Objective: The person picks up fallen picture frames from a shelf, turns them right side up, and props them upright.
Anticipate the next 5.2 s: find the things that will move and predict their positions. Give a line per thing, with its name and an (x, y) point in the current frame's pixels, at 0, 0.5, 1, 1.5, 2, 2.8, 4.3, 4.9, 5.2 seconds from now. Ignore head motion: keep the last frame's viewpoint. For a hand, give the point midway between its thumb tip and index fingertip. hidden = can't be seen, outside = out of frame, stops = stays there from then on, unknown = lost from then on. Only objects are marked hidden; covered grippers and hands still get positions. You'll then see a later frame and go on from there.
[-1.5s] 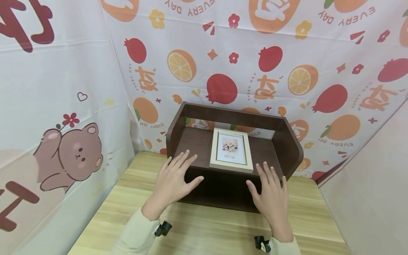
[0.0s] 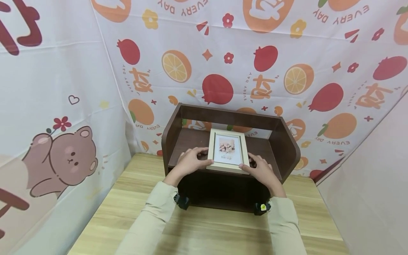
cream picture frame with floral print: (228, 151) (227, 150) (227, 148) (227, 147) (229, 142) (231, 138) (233, 140) stops

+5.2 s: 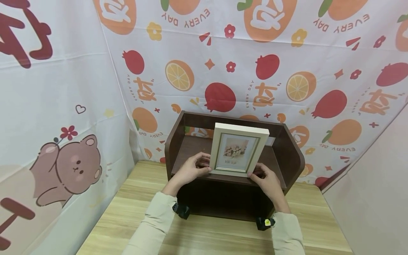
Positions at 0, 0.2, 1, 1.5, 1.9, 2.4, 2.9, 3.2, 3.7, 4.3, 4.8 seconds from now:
left hand: (201, 164) (201, 165) (205, 167) (207, 170) (207, 170) (206, 169) (206, 166) (206, 166) (207, 167) (208, 169) (211, 172)
right hand: (238, 171) (238, 170) (240, 165) (240, 165) (240, 165) (244, 162) (248, 151) (239, 138) (226, 134) (220, 134) (223, 135)

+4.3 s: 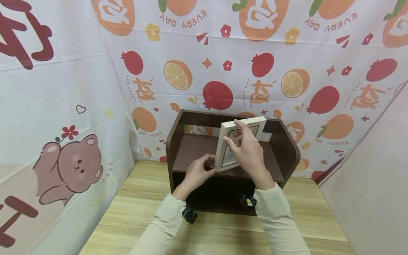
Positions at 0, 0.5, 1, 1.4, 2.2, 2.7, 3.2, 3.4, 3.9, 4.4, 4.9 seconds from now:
cream picture frame with floral print: (238, 144) (241, 145) (244, 145) (250, 146) (253, 144) (257, 144) stops
left hand: (207, 165) (211, 168) (219, 171) (226, 172) (233, 172) (237, 172) (241, 171) (243, 171) (245, 170) (243, 167) (234, 164)
right hand: (219, 130) (222, 130) (231, 131) (240, 132) (247, 130) (252, 130) (254, 128) stops

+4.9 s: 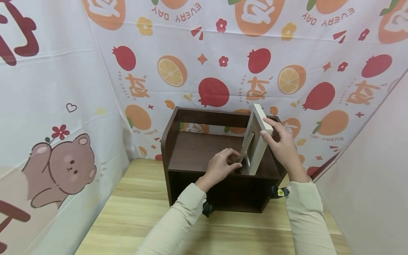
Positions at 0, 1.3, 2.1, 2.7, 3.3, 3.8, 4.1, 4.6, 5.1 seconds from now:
cream picture frame with floral print: (256, 140) (245, 140) stops
left hand: (231, 162) (218, 159) (216, 156) (214, 152) (213, 148) (215, 152) (226, 158) stops
right hand: (252, 125) (231, 127) (231, 126) (228, 126) (225, 123) stops

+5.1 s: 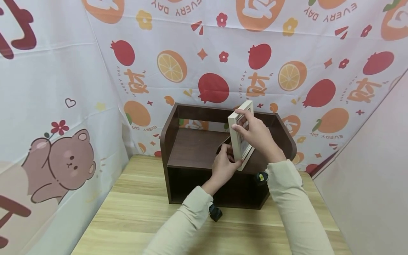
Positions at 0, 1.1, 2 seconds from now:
left hand: (228, 155) (213, 152) (203, 145)
right hand: (223, 119) (244, 108) (246, 110)

